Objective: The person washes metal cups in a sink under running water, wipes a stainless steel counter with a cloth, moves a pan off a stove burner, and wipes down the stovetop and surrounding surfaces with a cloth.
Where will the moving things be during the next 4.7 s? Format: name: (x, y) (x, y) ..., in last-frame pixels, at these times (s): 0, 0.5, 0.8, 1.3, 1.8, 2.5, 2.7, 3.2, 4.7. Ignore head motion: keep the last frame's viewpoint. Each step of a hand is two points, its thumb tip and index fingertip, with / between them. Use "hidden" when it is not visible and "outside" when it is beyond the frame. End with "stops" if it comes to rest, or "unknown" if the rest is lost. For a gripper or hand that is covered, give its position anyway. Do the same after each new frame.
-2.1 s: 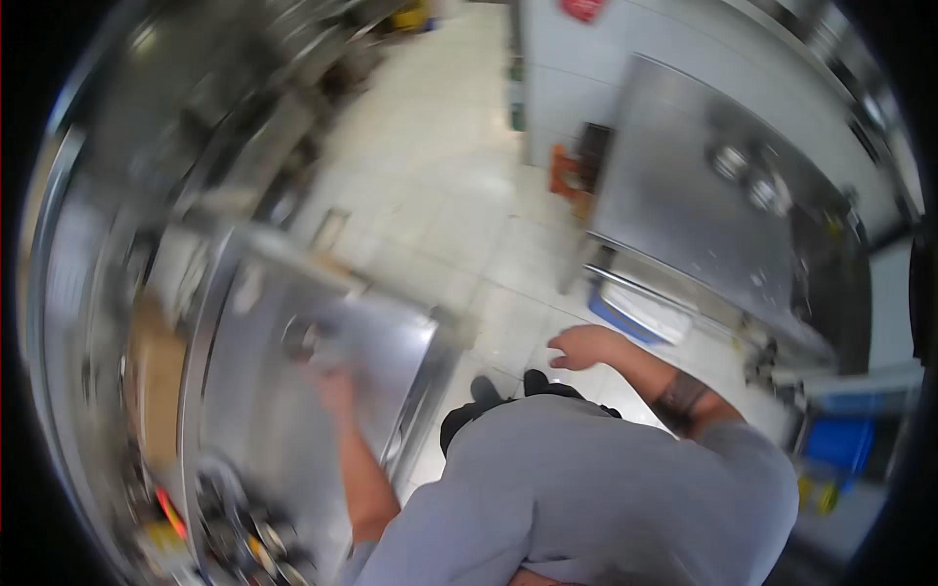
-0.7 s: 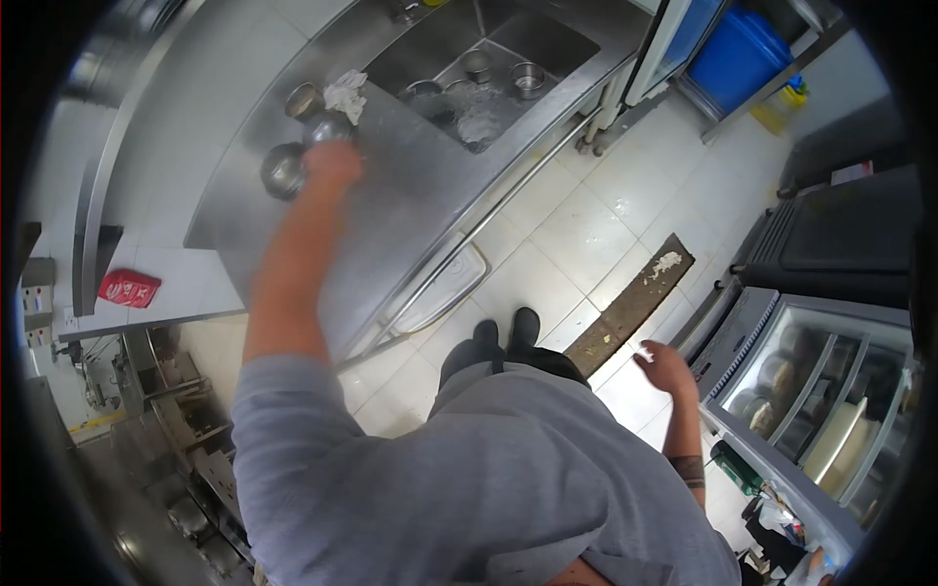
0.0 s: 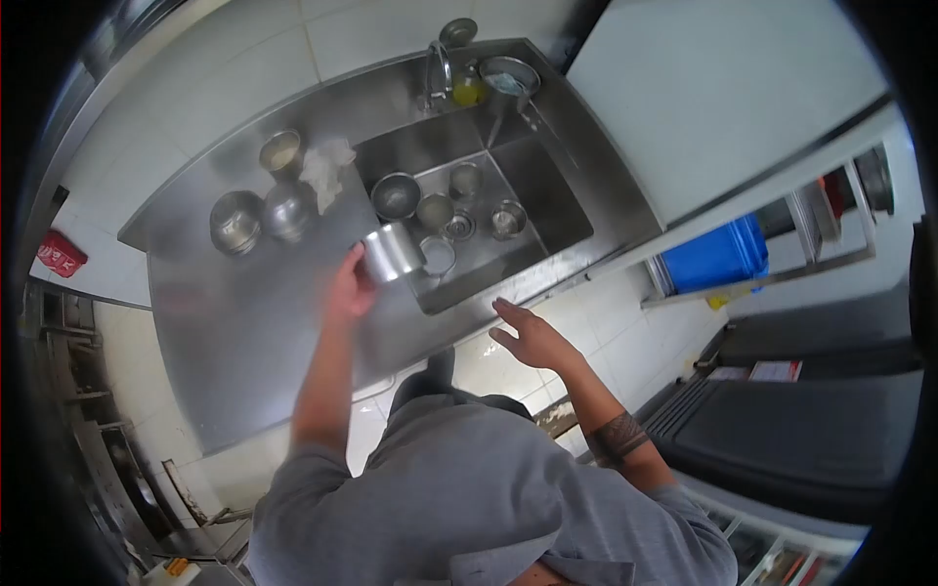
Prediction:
straight-sided steel cup: (393, 252) (444, 217) (449, 140) (464, 130) (463, 178) (458, 160) (456, 169) (459, 155) (435, 134)
blue-green scouring sponge: (507, 84) (507, 84) (494, 79) (484, 75) (459, 193) (454, 184) hidden hidden (504, 78)
left hand: (353, 244)/(371, 240) (420, 207)/(419, 201) (460, 155)/(440, 140) (443, 115)/(441, 122) (446, 178)/(458, 176) (431, 156)/(444, 153) (433, 149)/(447, 154) (440, 150)/(448, 152) (407, 129)/(421, 130)
right hand: (494, 333)/(497, 306) (441, 132)/(446, 112) (495, 86)/(487, 73) (490, 80)/(486, 71) (465, 195)/(458, 195) (453, 172)/(452, 181) (480, 183)/(470, 176) (452, 160)/(445, 164) (417, 116)/(426, 119)

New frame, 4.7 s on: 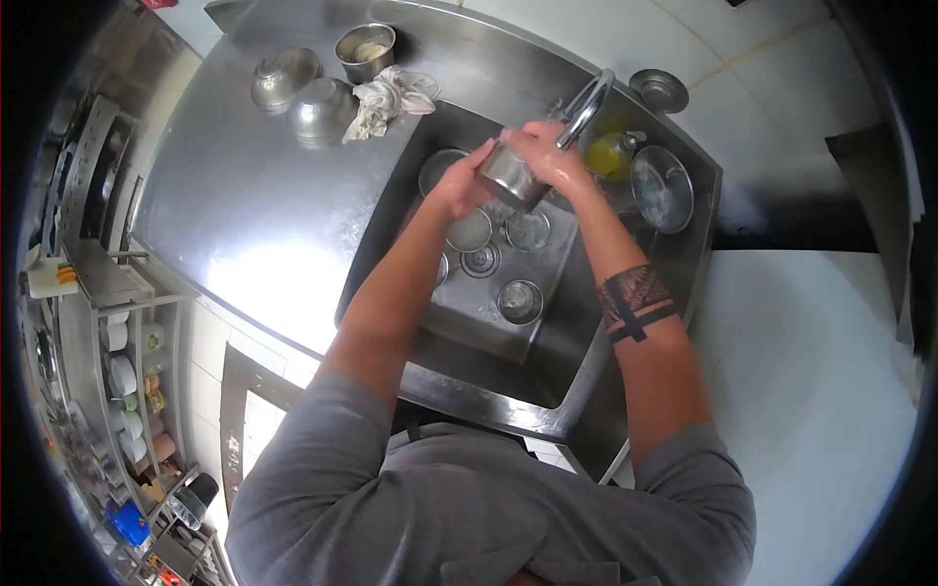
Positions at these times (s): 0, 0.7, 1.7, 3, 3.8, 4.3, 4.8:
straight-sided steel cup: (513, 174) (500, 174) (508, 184) (499, 192) (531, 181) (488, 227) (638, 214)
left hand: (489, 141)/(509, 153) (516, 212)/(513, 208) (483, 159)/(505, 158) (489, 159)/(510, 174) (546, 178)/(530, 164) (491, 258)/(471, 205) (276, 395)/(253, 356)
right hand: (508, 138)/(521, 148) (527, 139)/(520, 147) (528, 155)/(525, 158) (494, 230)/(489, 206) (570, 144)/(564, 141) (530, 215)/(516, 227) (585, 260)/(610, 223)

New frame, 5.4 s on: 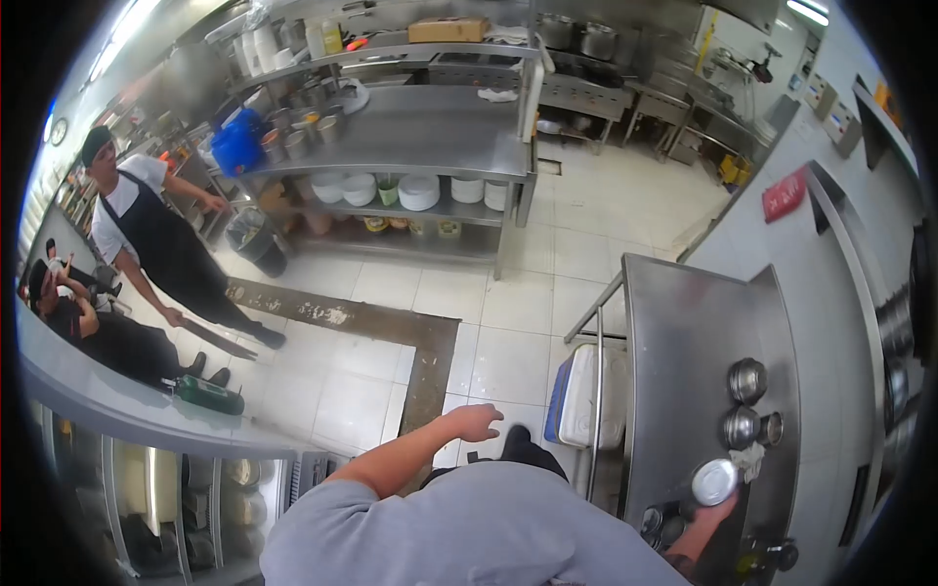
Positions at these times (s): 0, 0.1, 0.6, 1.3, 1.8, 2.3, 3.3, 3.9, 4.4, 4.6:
straight-sided steel cup: (714, 483) (753, 439) (664, 319) (515, 270) (389, 233) (392, 235) (259, 166) hidden hidden hidden
left hand: (498, 433)/(498, 417) (496, 426)/(496, 411) (388, 385)/(381, 391) (315, 409)/(317, 418) (283, 301)/(283, 305) (290, 314)/(289, 316) (254, 160)/(256, 168) (213, 128)/(215, 126) (218, 111)/(226, 107) (238, 115)/(247, 116)
right hand: (737, 484)/(729, 472) (772, 444)/(763, 431) (669, 296)/(674, 301) (484, 363)/(495, 362) (372, 217)/(390, 221) (377, 222)/(388, 221) (287, 155)/(291, 157) (192, 35)/(192, 31) (190, 64)/(192, 62) (216, 92)/(218, 91)

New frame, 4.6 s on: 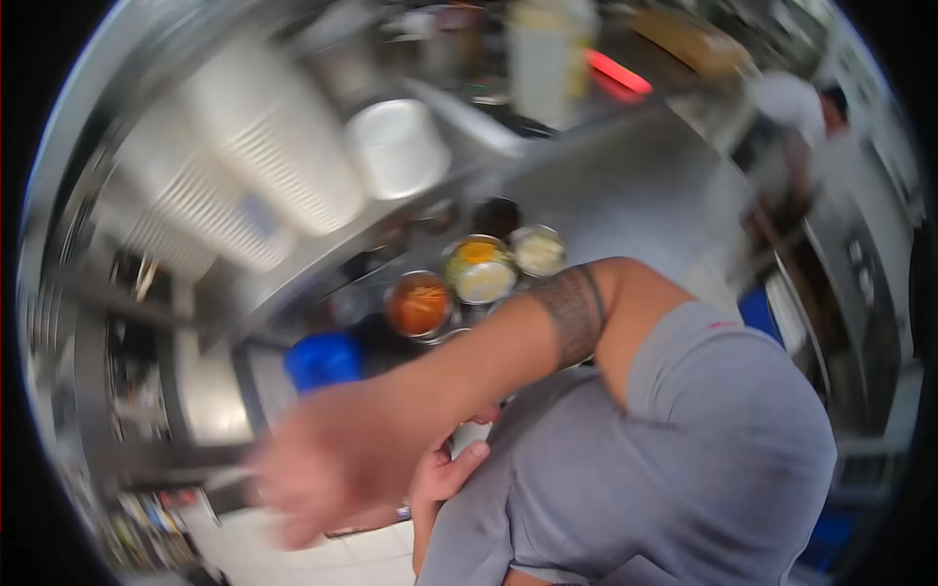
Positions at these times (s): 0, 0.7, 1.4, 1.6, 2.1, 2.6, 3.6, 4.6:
white wiping cloth: (631, 95) (631, 95) (631, 95) (631, 95) (613, 101) (652, 263) (706, 232) (719, 180)
left hand: (483, 443)/(481, 411) (716, 277)/(707, 263) (636, 405)/(628, 402) (634, 460)/(628, 459) (732, 431)/(729, 433) (690, 370)/(682, 371) (663, 438)/(658, 438) (769, 192)/(764, 188)
right hand: (319, 499)/(315, 490) (687, 250)/(682, 252) (715, 264)/(708, 261) (677, 184)/(672, 184) (609, 112)/(608, 109) (669, 279)/(651, 266) (726, 245)/(712, 235) (793, 208)/(783, 204)

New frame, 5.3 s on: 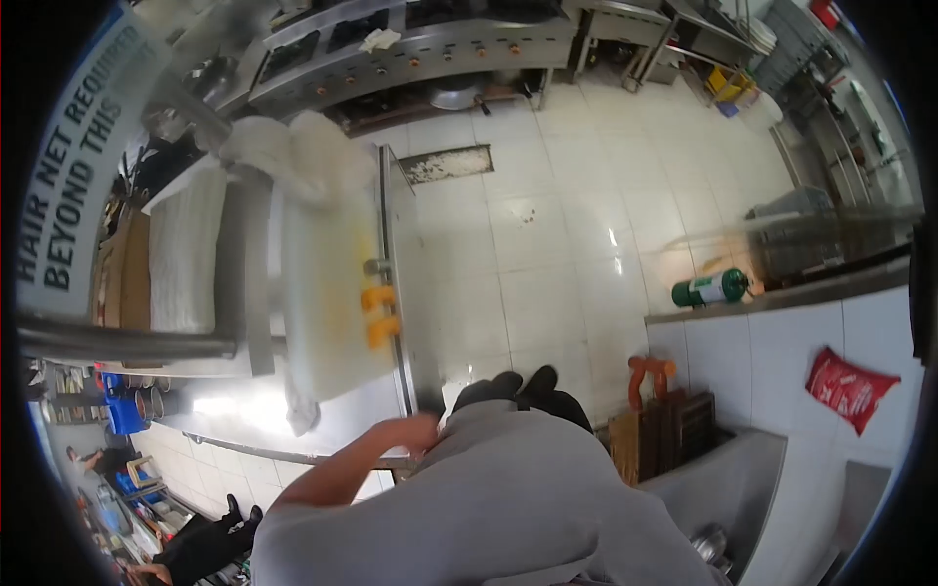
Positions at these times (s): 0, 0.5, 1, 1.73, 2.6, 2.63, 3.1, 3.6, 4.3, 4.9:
white wiping cloth: (303, 415) hidden hidden (438, 139) (454, 145) (452, 142) (379, 111) (413, 12) outside outside
cream crumpled cloth: (380, 40) (380, 40) (380, 40) (380, 40) (380, 40) (380, 40) (380, 38) (561, 40) outside outside
left hand: (429, 454)/(423, 453) (330, 396)/(315, 400) (460, 381)/(452, 389) (440, 138)/(431, 138) (452, 139)/(439, 147) (450, 136)/(439, 144) (377, 105)/(378, 108) (409, 15)/(409, 15) outside outside
right hand: (598, 464)/(597, 465) (662, 279)/(665, 284) (605, 213)/(608, 220) (626, 187)/(626, 188) (435, 40)/(429, 42) (428, 39)/(420, 40) (392, 39)/(381, 40) (563, 35)/(563, 39) outside outside

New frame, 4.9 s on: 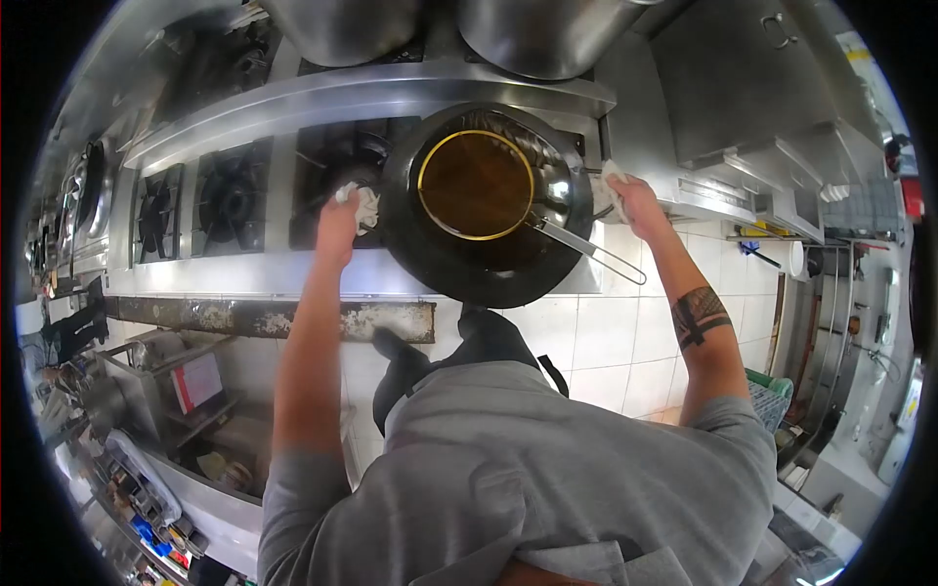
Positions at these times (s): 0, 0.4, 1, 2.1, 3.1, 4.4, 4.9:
white wiping cloth: (359, 205) (251, 259) (146, 320) (103, 234) (104, 252) (290, 345) (406, 337)
cream crumpled cloth: (616, 188) (508, 206) (275, 217) (162, 188) (202, 203) (569, 262) (597, 259)
black two-handled wok: (488, 205) (368, 244) (210, 284) (140, 220) stops
yellow-rimmed strainer: (476, 185) (358, 223) (201, 271) (136, 211) (141, 205) stops
left hand: (353, 192)/(360, 190) (242, 249)/(250, 245) (140, 314)/(149, 312) (102, 229)/(109, 225) (105, 251)/(104, 251) (296, 348)/(290, 337) (411, 342)/(401, 332)
right hand: (608, 176)/(602, 179) (496, 189)/(501, 187) (248, 207)/(254, 210) (148, 184)/(161, 183) (191, 203)/(202, 195) (540, 266)/(561, 256) (580, 280)/(591, 258)

